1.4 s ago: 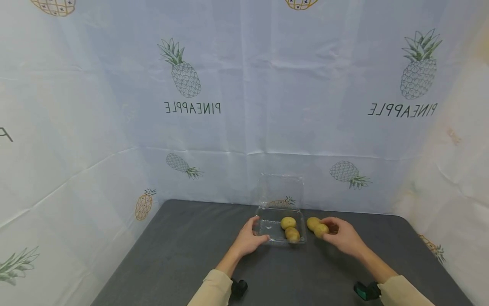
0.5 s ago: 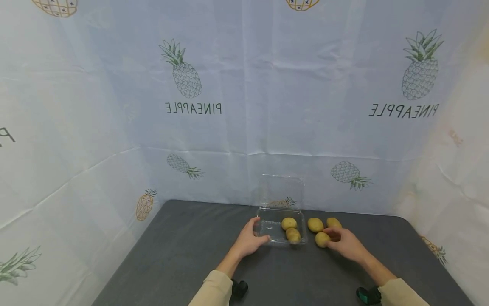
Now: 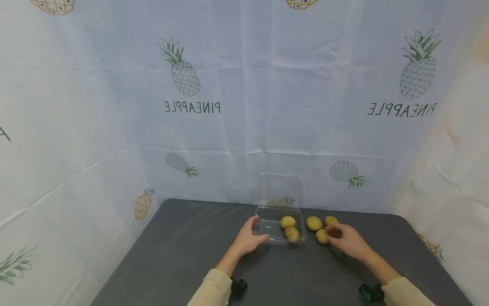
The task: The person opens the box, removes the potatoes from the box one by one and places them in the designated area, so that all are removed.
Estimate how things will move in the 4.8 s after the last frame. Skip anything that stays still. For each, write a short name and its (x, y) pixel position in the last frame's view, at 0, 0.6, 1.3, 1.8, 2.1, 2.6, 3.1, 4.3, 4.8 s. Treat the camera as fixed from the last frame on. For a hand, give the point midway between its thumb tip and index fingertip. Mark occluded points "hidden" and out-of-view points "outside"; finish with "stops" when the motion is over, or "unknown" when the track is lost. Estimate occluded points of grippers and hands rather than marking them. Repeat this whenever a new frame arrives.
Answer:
right hand: (327, 238) (320, 229) (304, 221) (296, 219) (293, 219) (289, 221) (286, 223) stops

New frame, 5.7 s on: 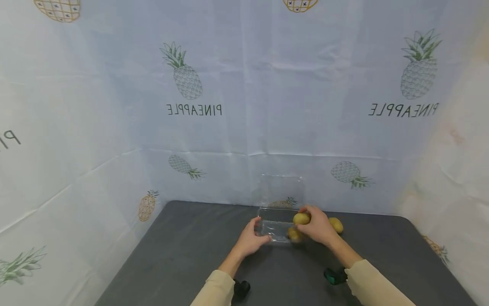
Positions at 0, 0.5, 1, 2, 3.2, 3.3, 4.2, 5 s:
oval yellow potato: (301, 218) (316, 223) (333, 224) (343, 235) stops
right hand: (299, 221) (315, 225) (332, 226) (345, 236) (332, 229) (329, 228) (306, 231) (297, 234)

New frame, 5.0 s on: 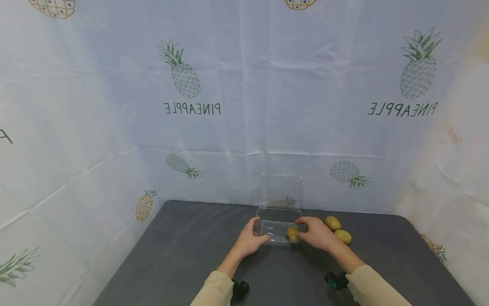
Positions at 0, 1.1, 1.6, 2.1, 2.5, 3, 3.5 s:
brownish yellow potato: (293, 234) (292, 230) (294, 229) (295, 228) (294, 227) (303, 222) (320, 227)
right hand: (296, 234) (288, 234) (290, 235) (291, 233) (293, 228) (304, 221) (321, 227)

